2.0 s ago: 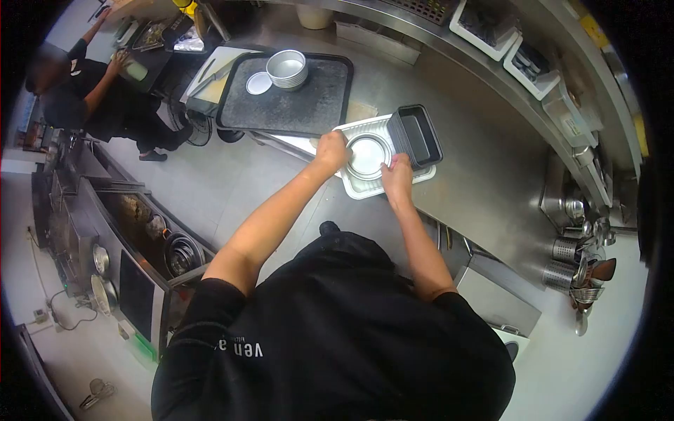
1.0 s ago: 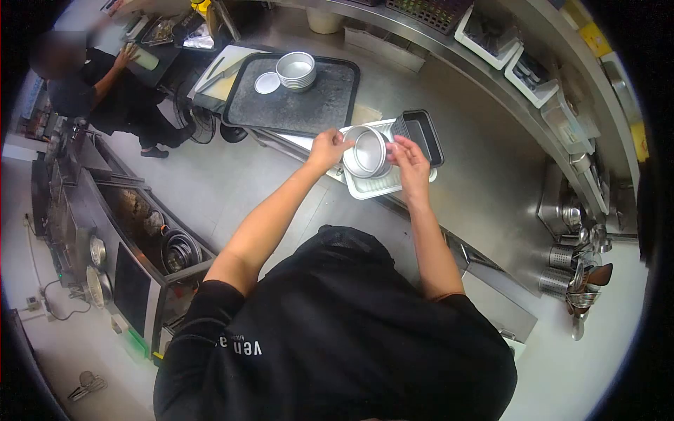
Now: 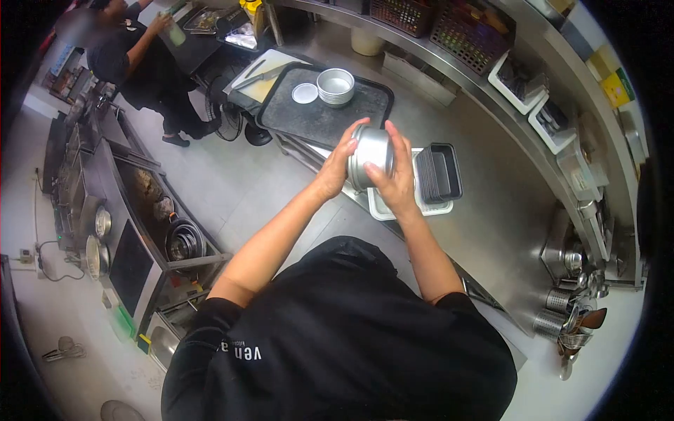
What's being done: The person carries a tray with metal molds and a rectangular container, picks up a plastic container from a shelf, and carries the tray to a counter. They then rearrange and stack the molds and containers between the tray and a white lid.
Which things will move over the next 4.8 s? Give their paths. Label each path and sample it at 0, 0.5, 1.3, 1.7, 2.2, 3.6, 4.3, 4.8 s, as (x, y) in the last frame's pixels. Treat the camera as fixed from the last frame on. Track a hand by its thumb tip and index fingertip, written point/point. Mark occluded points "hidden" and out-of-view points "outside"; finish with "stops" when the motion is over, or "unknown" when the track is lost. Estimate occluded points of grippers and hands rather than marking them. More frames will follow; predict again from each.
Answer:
round aluminum cake mold: (362, 157) (252, 176) (231, 221) (288, 260) (253, 233) (204, 212) (204, 199) (193, 184)
round aluminum cake mold: (377, 157) (357, 146) (324, 184) (306, 246) (309, 228) (204, 290) (266, 244) (331, 82)
flat round metal mold base: hidden hidden hidden hidden (259, 237) (204, 213) (204, 201) (195, 185)
left hand: (359, 141)/(367, 117) (366, 174)/(352, 133) (332, 214)/(301, 154) (289, 239)/(281, 229) (246, 223)/(239, 216) (205, 213)/(210, 206) (222, 197)/(232, 190) (202, 195)/(211, 190)
right hand: (369, 163)/(390, 122) (369, 149)/(356, 127) (336, 168)/(322, 146) (315, 227)/(293, 215) (321, 188)/(288, 200) (305, 263)/(214, 258) (283, 217)/(281, 224) (350, 78)/(348, 86)

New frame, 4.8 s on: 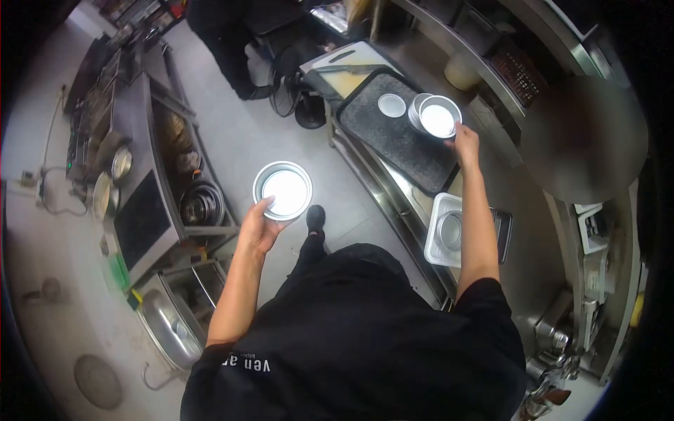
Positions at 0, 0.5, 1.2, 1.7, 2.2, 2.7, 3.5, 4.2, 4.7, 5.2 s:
round aluminum cake mold: (282, 191) (304, 124) (393, 118) (416, 132) (415, 137) (437, 102) (433, 109) stops
round aluminum cake mold: (439, 117) (427, 104) (436, 99) (436, 99) (436, 99) hidden hidden hidden hidden hidden
round aluminum cake mold: hidden hidden hidden hidden hidden hidden hidden (463, 220) (470, 228) (473, 208)
round aluminum cake mold: hidden hidden hidden hidden hidden hidden hidden (461, 221) (461, 225) (463, 205)
round aluminum cake mold: (451, 230) (451, 230) (451, 230) (451, 230) (451, 230) (451, 230) (451, 230) (453, 222) (448, 223) (449, 204)
flat round metal mold base: (284, 193) (303, 126) (395, 121) (423, 134) (412, 139) (434, 104) (431, 110) stops
left hand: (274, 193)/(281, 187) (289, 113)/(296, 113) (390, 102)/(386, 105) (408, 105)/(414, 118) (401, 108)/(413, 126) (381, 119)/(383, 124) (512, 159)/(526, 164) (455, 205)/(461, 194) (464, 200)/(469, 194) (472, 183)/(468, 175)
right hand: (456, 120)/(449, 125) (442, 110)/(448, 111) (384, 119)/(422, 106) (446, 131)/(447, 127) (438, 129)/(447, 123) (453, 104)/(455, 108) (470, 241)/(474, 249) (476, 232)/(483, 230) (491, 230)/(482, 222) (492, 210)/(488, 196)

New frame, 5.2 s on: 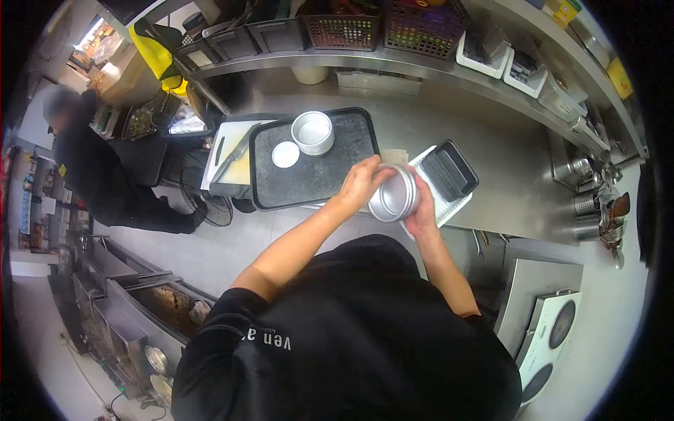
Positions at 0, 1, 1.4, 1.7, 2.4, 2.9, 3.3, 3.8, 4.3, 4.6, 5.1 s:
round aluminum cake mold: (404, 194) (346, 175) (336, 165) stops
round aluminum cake mold: (397, 193) (320, 216) (312, 234) (320, 227) (321, 234) (312, 225) (317, 233) (320, 243) (308, 214) (315, 177) (316, 158)
round aluminum cake mold: (391, 193) (310, 218) (305, 235) (309, 229) (317, 238) (304, 228) (308, 236) (313, 247) (300, 215) (295, 184) (297, 163)
left hand: (387, 169)/(378, 167) (302, 199)/(297, 198) (301, 216)/(304, 206) (300, 207)/(291, 204) (303, 222)/(291, 219) (299, 224)/(282, 205) (317, 253)/(296, 209) (319, 237)/(303, 225) (290, 191)/(281, 185) (288, 189)/(290, 182) (293, 165)/(297, 160)
right hand: (422, 173)/(411, 162) (360, 156)/(355, 161) (324, 185)/(319, 189) (315, 195)/(300, 204) (318, 209)/(305, 212) (309, 198)/(295, 203) (310, 202)/(296, 211) (310, 222)/(299, 216) (314, 180)/(295, 188) (307, 167)/(308, 145) (305, 156)/(314, 137)

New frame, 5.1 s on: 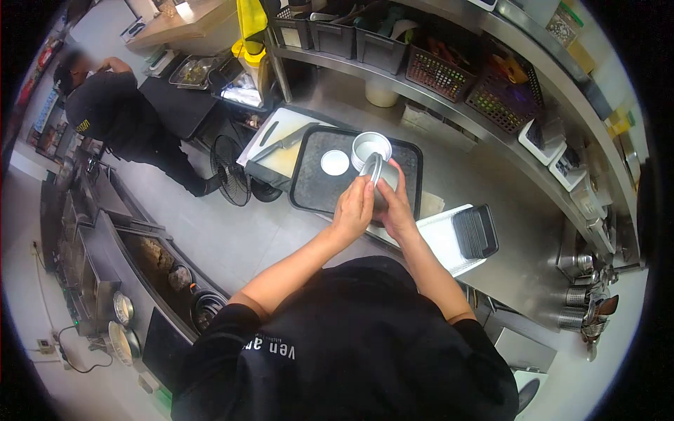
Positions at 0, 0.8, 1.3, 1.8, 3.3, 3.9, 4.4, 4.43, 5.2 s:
round aluminum cake mold: (386, 182) (367, 184) (366, 200) (372, 249) (356, 224) (322, 187) stops
round aluminum cake mold: (373, 181) (362, 183) (353, 198) (357, 249) (291, 206) (277, 222) (296, 212) (299, 212) (329, 220)
flat round metal mold base: hidden hidden hidden (356, 185) (356, 185) (352, 185) (365, 203) (366, 203) (330, 223)
left hand: (369, 182)/(373, 178) (352, 160)/(362, 167) (352, 184)/(351, 173) (353, 222)/(351, 214) (275, 201)/(285, 205) (257, 222)/(271, 224) (281, 212)/(283, 211) (285, 211)/(285, 209) (311, 217)/(315, 221)
right hand: (382, 177)/(388, 162) (354, 196)/(370, 168) (373, 185)/(368, 175) (375, 228)/(361, 213) (360, 214)/(363, 204) (341, 207)/(351, 181) (367, 214)/(368, 205) (367, 210)/(368, 199) (343, 225)/(342, 219)

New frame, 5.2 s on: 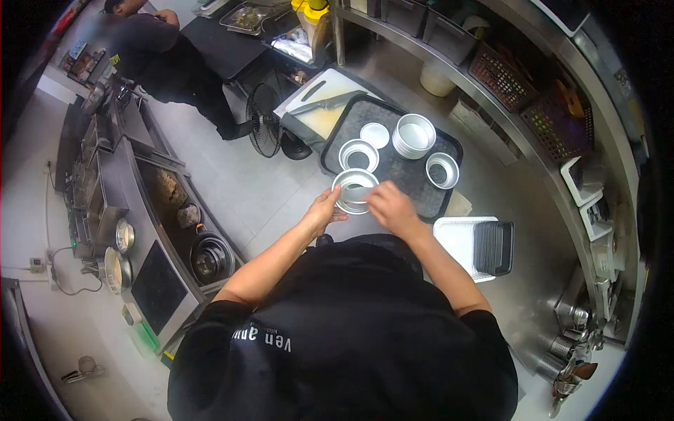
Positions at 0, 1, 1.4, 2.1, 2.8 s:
round aluminum cake mold: (358, 157) (358, 157) (358, 157) (358, 157) (344, 150)
round aluminum cake mold: (355, 192) (418, 126) (416, 132) stops
flat round metal mold base: (359, 194) (417, 129) (412, 134) stops
flat round metal mold base: (374, 135) (374, 135) (374, 135) (376, 130) (342, 146)
left hand: (339, 183)/(341, 188) (323, 195)/(326, 193) (296, 212)/(303, 212) (283, 229)/(290, 226) (321, 140)/(327, 136)
right hand: (372, 200)/(373, 194) (434, 127)/(436, 129) (368, 154)/(370, 150) (377, 144)/(373, 140) (363, 139)/(356, 139)

